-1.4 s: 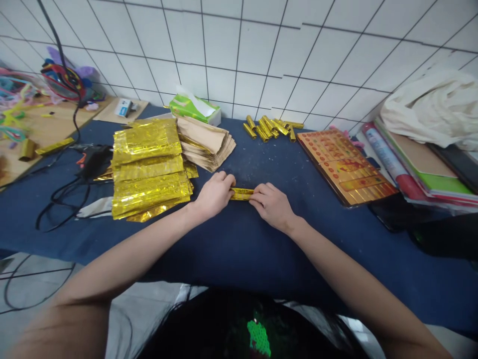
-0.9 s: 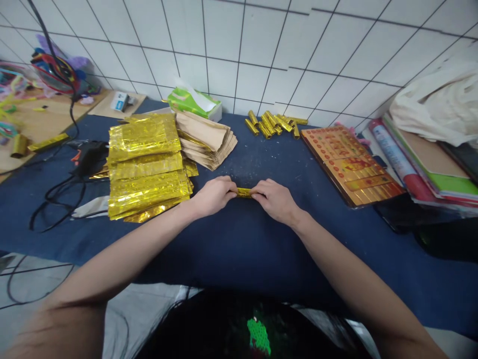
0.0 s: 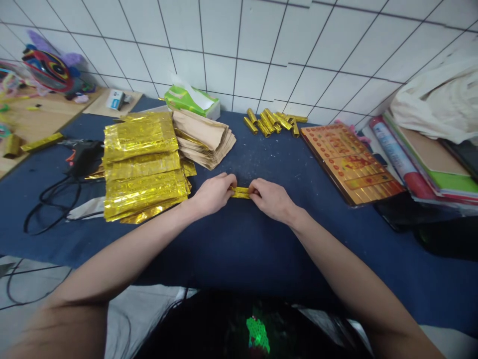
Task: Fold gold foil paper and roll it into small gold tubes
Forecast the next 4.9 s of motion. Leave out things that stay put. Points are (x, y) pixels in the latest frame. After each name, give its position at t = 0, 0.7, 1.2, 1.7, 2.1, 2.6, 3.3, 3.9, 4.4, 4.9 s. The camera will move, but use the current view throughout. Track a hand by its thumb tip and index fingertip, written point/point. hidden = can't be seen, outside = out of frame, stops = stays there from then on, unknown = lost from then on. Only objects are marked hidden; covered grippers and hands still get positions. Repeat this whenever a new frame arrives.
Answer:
folded gold foil strip: (241, 192) (241, 195) (251, 186) (247, 185) (247, 187) (246, 184) (244, 189) (246, 188) (245, 184) (246, 188)
left hand: (230, 190)/(234, 190) (230, 194)/(229, 196) (250, 193)/(244, 196) (246, 217)/(251, 201) (250, 229)/(250, 202) (250, 233)/(250, 202) (251, 239)/(250, 206) (253, 241)/(250, 207) unknown
right hand: (253, 194)/(251, 195) (252, 194)/(255, 193) (257, 174)/(258, 182) (244, 174)/(248, 182) (250, 172)/(256, 172) (244, 208)/(242, 187) (249, 192)/(242, 181) (253, 171)/(250, 160) (238, 192)/(243, 165) (247, 173)/(253, 155)

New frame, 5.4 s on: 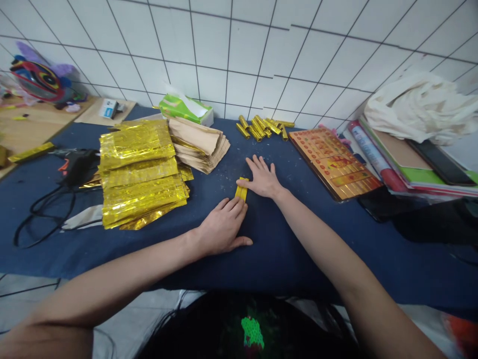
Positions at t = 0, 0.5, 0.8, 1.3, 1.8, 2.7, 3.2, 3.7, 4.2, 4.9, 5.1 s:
folded gold foil strip: (241, 191) (242, 192) (244, 192) (243, 191) (241, 190) (247, 187) (246, 184) (256, 190) (258, 202) stops
left hand: (254, 243)/(248, 208) (239, 212)/(237, 206) (233, 201)/(237, 200) (231, 198)/(235, 197) (233, 192)/(232, 190) (244, 182)/(244, 182) (263, 198)/(257, 195) (254, 188)/(244, 194) (261, 203)/(257, 212) (256, 206)/(254, 216) (257, 203)/(254, 214)
right hand: (237, 182)/(246, 159) (248, 181)/(250, 170) (249, 196)/(247, 190) (249, 192)/(246, 193) (248, 188)/(248, 187) (251, 200)/(258, 208) (252, 200)/(253, 212) (266, 188)/(267, 201) (261, 195)/(265, 207) (254, 198)/(261, 215) (254, 198)/(262, 213)

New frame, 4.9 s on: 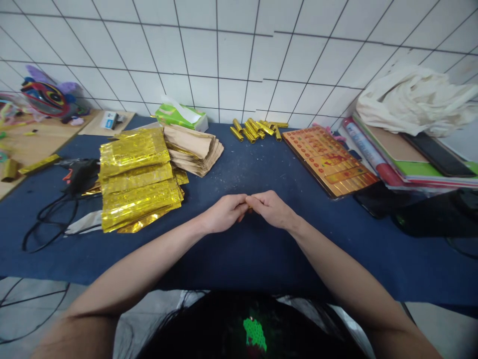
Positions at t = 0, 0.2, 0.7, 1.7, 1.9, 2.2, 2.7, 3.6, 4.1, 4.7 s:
folded gold foil strip: (250, 199) (249, 198) (249, 196) (241, 201) (240, 197) (240, 193) (241, 199) (237, 186) (241, 190) (243, 192)
left hand: (248, 205)/(246, 216) (249, 203)/(246, 214) (244, 194)/(241, 207) (241, 193)/(233, 205) (238, 187)/(229, 198) (237, 181)/(234, 193) (241, 192)/(236, 199) (226, 175)/(221, 188) (235, 181)/(227, 194) (249, 215)/(238, 221)
right hand: (245, 198)/(254, 214) (246, 198)/(255, 212) (257, 187)/(268, 204) (242, 205)/(250, 219) (246, 201)/(253, 215) (246, 199)/(252, 205) (242, 201)/(248, 213) (248, 197)/(257, 211) (247, 195)/(253, 208) (240, 210)/(256, 220)

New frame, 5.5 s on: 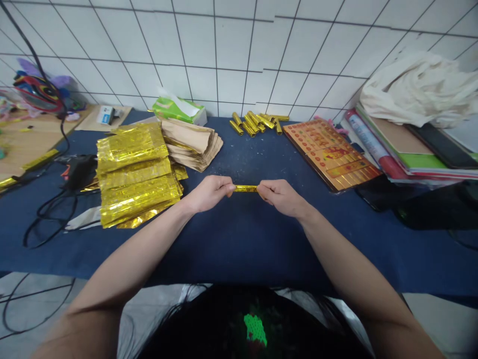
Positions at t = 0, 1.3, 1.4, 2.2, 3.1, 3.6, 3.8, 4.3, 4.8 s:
folded gold foil strip: (246, 188) (242, 186) (240, 185) (245, 194) (241, 185) (245, 195) (243, 189) (243, 176) (244, 197)
left hand: (235, 187)/(228, 197) (235, 180)/(227, 186) (233, 173)/(228, 188) (242, 191)/(235, 200) (232, 174)/(228, 189) (241, 189)/(236, 198) (234, 182)/(230, 191) (231, 173)/(226, 180) (248, 194)/(241, 197)
right hand: (256, 186)/(267, 200) (251, 191)/(259, 201) (251, 190)/(258, 197) (248, 198)/(254, 210) (253, 189)/(253, 191) (248, 196)/(253, 208) (251, 191)/(257, 203) (261, 176)/(261, 191) (252, 188)/(253, 188)

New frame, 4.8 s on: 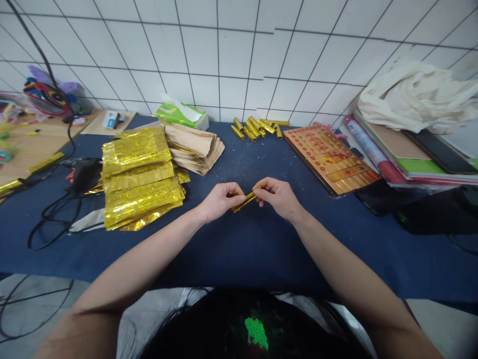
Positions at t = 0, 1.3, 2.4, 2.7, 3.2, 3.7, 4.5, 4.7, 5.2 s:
folded gold foil strip: (246, 200) (245, 211) (239, 200) (240, 199) (242, 199) (245, 202) (247, 201) (247, 201) (251, 200)
left hand: (250, 197)/(243, 200) (250, 196)/(240, 205) (247, 194)/(240, 194) (245, 191)/(240, 193) (243, 195)/(251, 191) (243, 199)/(256, 193) (243, 202)/(256, 200) (239, 205)/(258, 197) (244, 212)/(262, 192)
right hand: (253, 191)/(254, 192) (249, 199)/(252, 202) (250, 199)/(253, 196) (250, 201)/(252, 195) (251, 196)/(255, 197) (251, 199)/(254, 203) (251, 196)/(254, 202) (252, 192)/(256, 198) (257, 187)/(262, 192)

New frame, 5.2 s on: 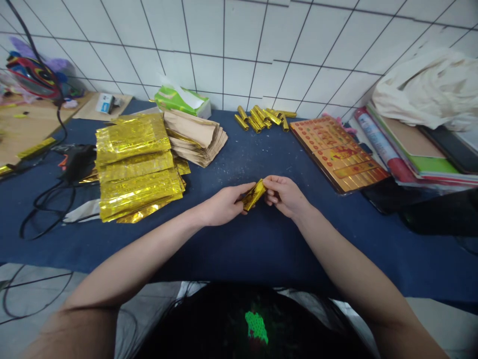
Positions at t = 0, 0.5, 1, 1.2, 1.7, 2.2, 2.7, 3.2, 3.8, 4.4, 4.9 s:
folded gold foil strip: (254, 194) (255, 195) (252, 189) (250, 187) (249, 189) (249, 189) (256, 189) (251, 172) (255, 178) (255, 193) (253, 194)
left hand: (246, 207)/(266, 186) (249, 206)/(266, 192) (247, 203)/(260, 189) (244, 199)/(257, 185) (246, 201)/(257, 195) (248, 200)/(258, 187) (254, 187)/(250, 173) (236, 176)/(233, 176) (243, 183)/(240, 181) (257, 190)/(255, 197) (254, 192)/(258, 193)
right hand: (261, 181)/(266, 187) (260, 178)/(263, 183) (254, 187)/(263, 164) (248, 207)/(245, 182) (246, 205)/(243, 180) (246, 205)/(243, 175) (263, 202)/(253, 170) (263, 188)/(270, 171) (265, 186)/(270, 175) (267, 186)/(264, 189) (266, 185)/(261, 190)

